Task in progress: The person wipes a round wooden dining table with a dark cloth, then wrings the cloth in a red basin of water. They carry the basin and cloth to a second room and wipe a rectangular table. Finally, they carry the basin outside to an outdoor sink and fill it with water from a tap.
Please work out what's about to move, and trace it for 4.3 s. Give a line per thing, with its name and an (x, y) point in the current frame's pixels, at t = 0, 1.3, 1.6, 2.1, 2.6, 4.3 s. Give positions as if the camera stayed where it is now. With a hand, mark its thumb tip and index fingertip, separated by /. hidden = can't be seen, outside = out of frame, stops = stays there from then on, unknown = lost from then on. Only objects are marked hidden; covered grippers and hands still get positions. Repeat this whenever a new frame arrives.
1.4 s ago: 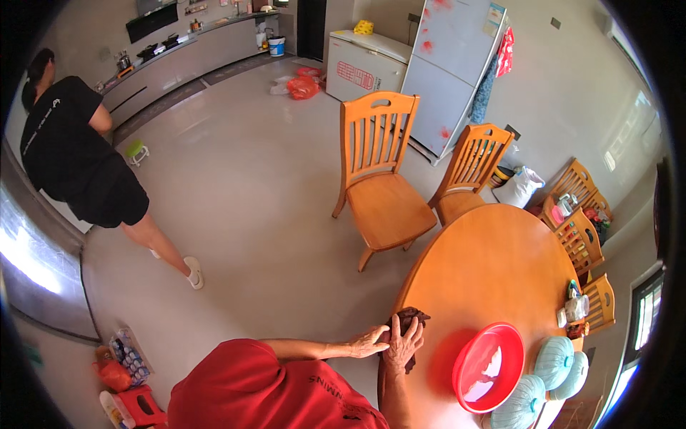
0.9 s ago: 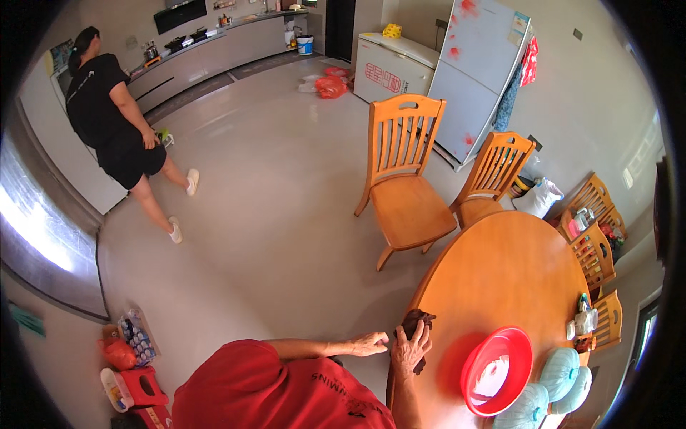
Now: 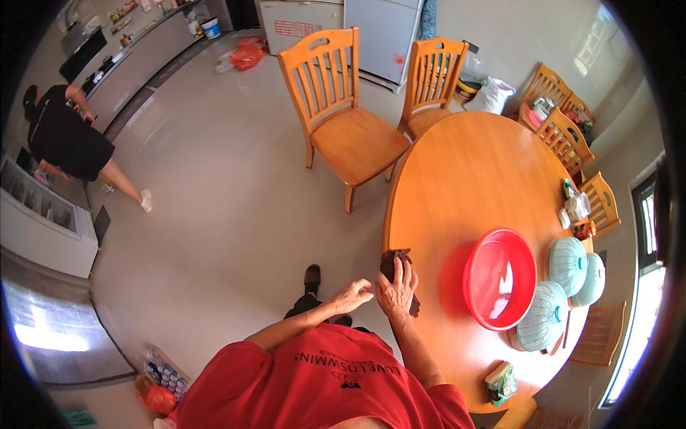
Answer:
dark brown cloth: (397, 271) (453, 218) (480, 225) (514, 245) (517, 212) (452, 158)
left hand: (372, 296)/(371, 286) (381, 183)/(386, 173) (409, 167)/(414, 147) (440, 157)/(451, 141) (441, 158)/(451, 145) (446, 147)/(447, 134)
right hand: (381, 283)/(381, 275) (449, 209)/(464, 208) (480, 213)/(493, 217) (519, 237)/(529, 249) (517, 203)/(525, 204) (438, 153)/(450, 147)

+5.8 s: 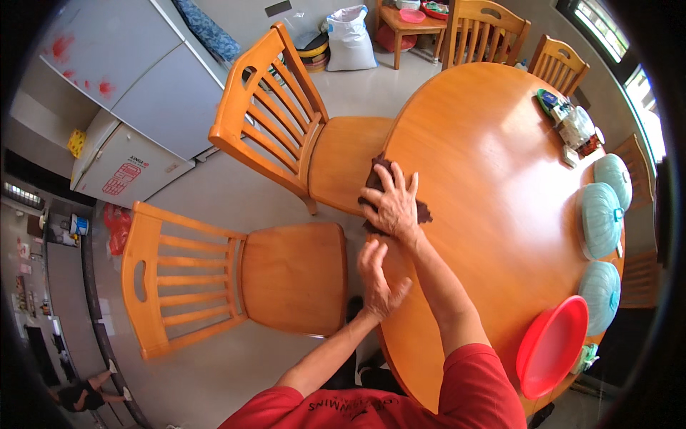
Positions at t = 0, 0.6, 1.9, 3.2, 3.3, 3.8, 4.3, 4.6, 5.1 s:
dark brown cloth: (388, 195) (414, 352) (525, 384) (556, 240) (552, 226) (536, 244) (558, 265) (556, 270) (525, 335)
red plastic basin: (553, 346) (553, 346) (551, 345) (498, 339) (495, 339) (499, 339) (498, 337) (496, 338) (493, 330)
left hand: (412, 279)/(383, 246) (405, 345)/(384, 328) (527, 352)/(516, 340) (440, 374)/(441, 347) (439, 376)/(439, 349) (442, 370)/(444, 347) (439, 360)/(440, 338) (438, 358)/(439, 338) (437, 342)/(440, 329)
right hand: (367, 207)/(367, 193) (395, 372)/(398, 358) (513, 384)/(530, 380) (544, 244)/(557, 229) (540, 231)/(551, 213) (526, 263)/(528, 247) (548, 266)/(561, 255) (545, 274)/(557, 263) (504, 348)/(515, 336)

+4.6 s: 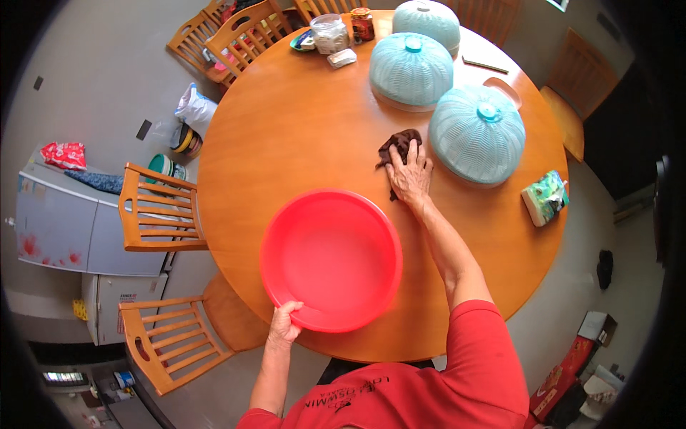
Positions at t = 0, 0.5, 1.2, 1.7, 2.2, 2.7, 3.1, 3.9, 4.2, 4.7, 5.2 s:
dark brown cloth: (400, 153) (404, 236) (491, 295) (536, 235) (533, 246) (554, 205) (549, 152) (517, 157) (499, 204) (485, 210) (528, 147)
green tissue pack: (546, 198) (546, 198) (546, 198) (546, 198) (546, 198) (546, 198) (541, 190) (516, 240) (497, 259) (514, 229) (526, 203)
left hand: (300, 304)/(298, 287) (296, 292)/(301, 281) (290, 288)/(307, 276) (377, 332)/(373, 328) (463, 288)/(459, 282) (536, 232)/(527, 199) (542, 218)/(532, 173) (517, 268)/(504, 233) (499, 282)/(481, 256) unknown
right hand: (389, 167)/(394, 147) (387, 262)/(389, 244) (477, 298)/(493, 286) (525, 242)/(537, 227) (522, 259)/(532, 244) (549, 212)/(551, 200) (548, 161)/(546, 147) (514, 172)/(511, 157) (499, 222)/(495, 207) (491, 235)/(483, 223) (529, 159)/(526, 145)

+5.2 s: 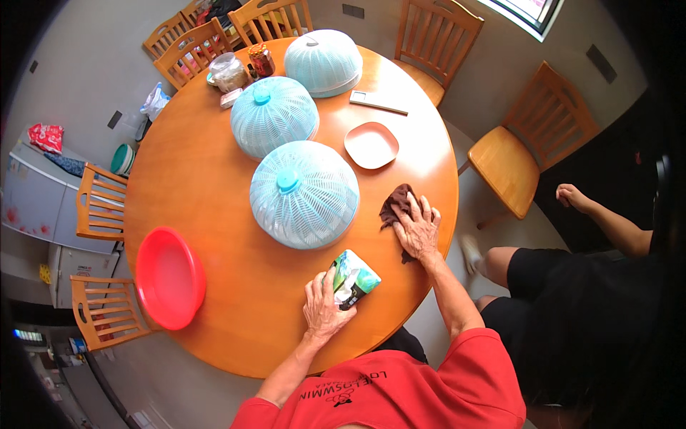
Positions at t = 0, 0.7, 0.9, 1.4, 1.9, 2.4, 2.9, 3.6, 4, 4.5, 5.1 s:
dark brown cloth: (401, 210) (443, 176) (443, 220) (331, 320) (207, 340) (253, 347) (258, 359) (158, 289) (184, 272) (163, 276) (191, 276)
left hand: (351, 305)/(332, 270) (359, 295)/(343, 261) (364, 309)/(338, 269) (261, 373)/(241, 360) (225, 366)/(210, 360) (187, 339)/(177, 333) (172, 325)/(164, 311) (151, 308)/(142, 298) (179, 290)/(172, 269) (167, 256)/(170, 265) (183, 266)/(194, 267)
right hand: (397, 224)/(397, 208) (435, 181)/(445, 167) (434, 227)/(447, 211) (327, 334)/(330, 318) (217, 360)/(205, 346) (268, 363)/(258, 354) (260, 369)/(253, 361) (161, 291)/(158, 275) (198, 275)/(190, 259) (154, 281)/(154, 273) (188, 253)/(194, 255)

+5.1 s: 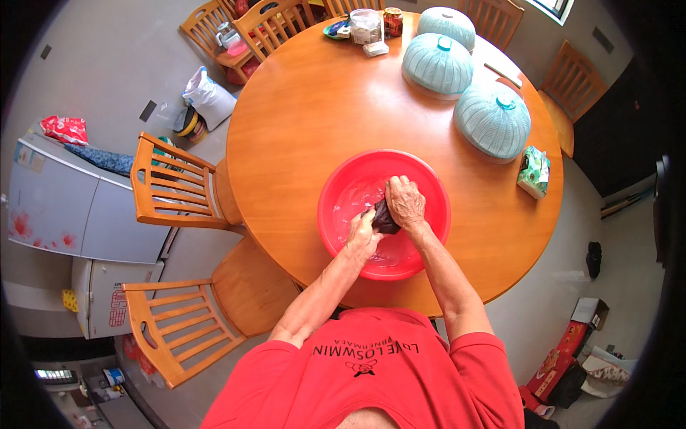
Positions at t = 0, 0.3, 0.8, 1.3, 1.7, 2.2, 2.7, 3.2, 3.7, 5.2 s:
dark brown cloth: (385, 216) (373, 223) (377, 207) (372, 215) (375, 223) (369, 206) (375, 213) (359, 220) (362, 195) (379, 212)
left hand: (371, 207)/(382, 206) (358, 202)/(384, 207) (366, 197)/(382, 199) (366, 209)/(347, 196) (365, 198)/(387, 211) (358, 189)/(371, 202) (365, 208)/(365, 202) (350, 195)/(372, 204) (365, 192)/(379, 194) (358, 180)/(384, 186)
right hand: (387, 185)/(394, 187) (378, 205)/(383, 202) (347, 210)/(355, 210) (394, 194)/(404, 191) (381, 204)/(383, 205) (349, 214)/(355, 215) (398, 191)/(409, 192) (357, 228)/(359, 215) (355, 198)/(367, 196) (376, 181)/(368, 193)

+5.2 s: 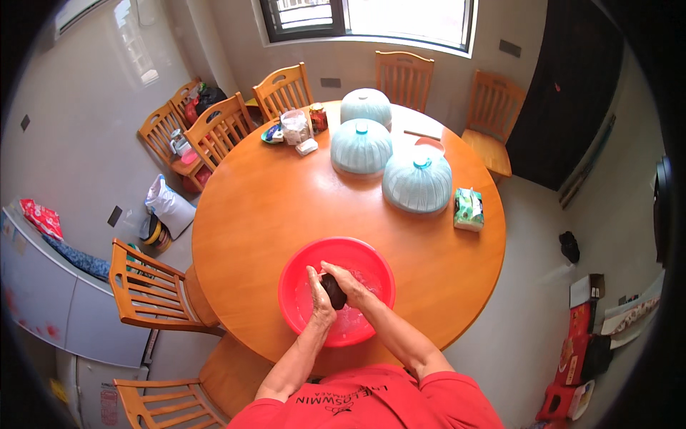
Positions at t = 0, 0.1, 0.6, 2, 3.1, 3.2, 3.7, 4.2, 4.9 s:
dark brown cloth: (333, 291) (332, 295) (333, 295) (335, 290) (349, 287) (354, 284) (344, 297) (346, 286) (350, 283)
left hand: (308, 268)/(332, 268) (305, 265)/(322, 270) (339, 286)/(342, 276) (345, 297)/(353, 290) (363, 291)/(358, 287) (367, 295)/(361, 290) (362, 303)/(363, 302) (360, 298)/(354, 299) (350, 289)/(343, 278)
right hand: (323, 265)/(319, 276) (320, 272)/(315, 276) (326, 280)/(323, 269) (329, 269)/(319, 260) (334, 264)/(339, 266) (335, 262)/(341, 265) (331, 262)/(330, 268) (332, 256)/(333, 262) (355, 253)/(351, 255)

